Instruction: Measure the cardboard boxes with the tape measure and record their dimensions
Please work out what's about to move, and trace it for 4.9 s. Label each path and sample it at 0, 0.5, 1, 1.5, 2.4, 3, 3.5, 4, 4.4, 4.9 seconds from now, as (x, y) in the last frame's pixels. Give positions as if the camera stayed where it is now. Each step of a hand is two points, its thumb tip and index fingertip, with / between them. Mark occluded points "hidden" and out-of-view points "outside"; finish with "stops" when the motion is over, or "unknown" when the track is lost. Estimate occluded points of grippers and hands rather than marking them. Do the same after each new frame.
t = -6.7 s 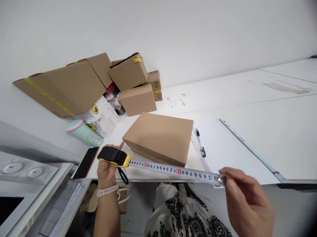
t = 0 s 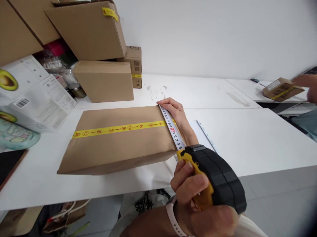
cardboard box with yellow tape stripe: (119, 140) (119, 140) (119, 140) (117, 110) (117, 101) stops
yellow and black tape measure: hidden (189, 186) (144, 153) (109, 127) (136, 138) (134, 140) stops
black and clear pen: (195, 157) (195, 157) (195, 157) (186, 150) (180, 145) (197, 143) (202, 138) (200, 138) stops
right hand: (162, 105)/(158, 105) (165, 103)/(161, 104) (193, 151)/(201, 123) (156, 119)/(159, 109) (175, 135)/(176, 132) (189, 137)/(189, 134) (184, 136)/(183, 141) (182, 137)/(184, 140) (182, 137)/(184, 139) (181, 140)/(185, 143)

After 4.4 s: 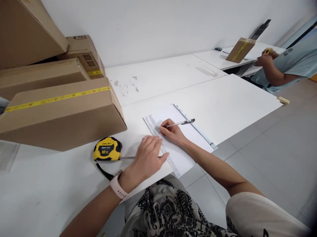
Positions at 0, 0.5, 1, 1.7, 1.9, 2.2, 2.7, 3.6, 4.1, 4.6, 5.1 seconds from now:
left hand: (166, 151)/(161, 140) (174, 164)/(165, 140) stops

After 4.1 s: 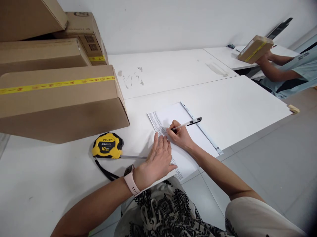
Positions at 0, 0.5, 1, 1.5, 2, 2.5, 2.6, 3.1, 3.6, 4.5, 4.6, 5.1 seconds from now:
yellow and black tape measure: (107, 145) (107, 145) (107, 145) (107, 145) (107, 145) (107, 145) (107, 145) (113, 144) outside hidden hidden hidden
black and clear pen: (185, 125) (185, 125) (186, 124) (185, 123) (189, 124) (173, 133) stops
left hand: (178, 165)/(169, 141) (178, 165)/(169, 141) (178, 165)/(170, 141) (178, 165)/(170, 141) (178, 165)/(170, 142) (155, 163)/(153, 140) (132, 160)/(130, 138) (122, 155)/(110, 133) outside unknown
right hand: (167, 130)/(172, 132) (167, 129)/(172, 131) (168, 130)/(173, 131) (168, 129)/(173, 131) (169, 127)/(174, 129) (180, 122)/(173, 113) (179, 122)/(173, 113) (177, 121)/(172, 117) (164, 127)/(163, 113) (155, 169)/(150, 163) (163, 163)/(160, 153) (138, 132)/(113, 111)

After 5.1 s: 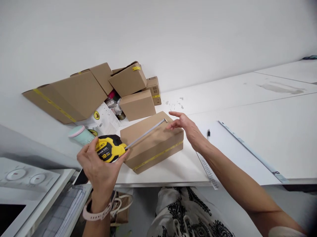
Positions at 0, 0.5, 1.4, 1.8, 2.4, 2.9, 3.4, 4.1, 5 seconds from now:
yellow and black tape measure: (110, 149) (112, 147) (111, 144) (111, 138) (97, 147) (100, 150) (101, 151) stops
left hand: (128, 150)/(98, 136) (128, 148)/(100, 138) (113, 144)/(108, 139) (117, 141)/(108, 132) (101, 151)/(95, 143) (104, 152)/(98, 143) (106, 156)/(100, 149) stops
right hand: (177, 116)/(168, 113) (143, 121)/(151, 128) (150, 125)/(151, 127) (178, 115)/(174, 112) (169, 122)/(165, 120) stops

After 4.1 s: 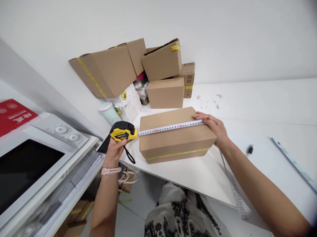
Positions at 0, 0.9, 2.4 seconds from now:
yellow and black tape measure: (123, 132) (123, 132) (203, 210)
left hand: (127, 139)/(123, 129) (127, 139)/(123, 130) (187, 205)/(179, 168)
right hand: (202, 119)/(197, 120) (202, 119)/(196, 119) (184, 103)/(185, 107)

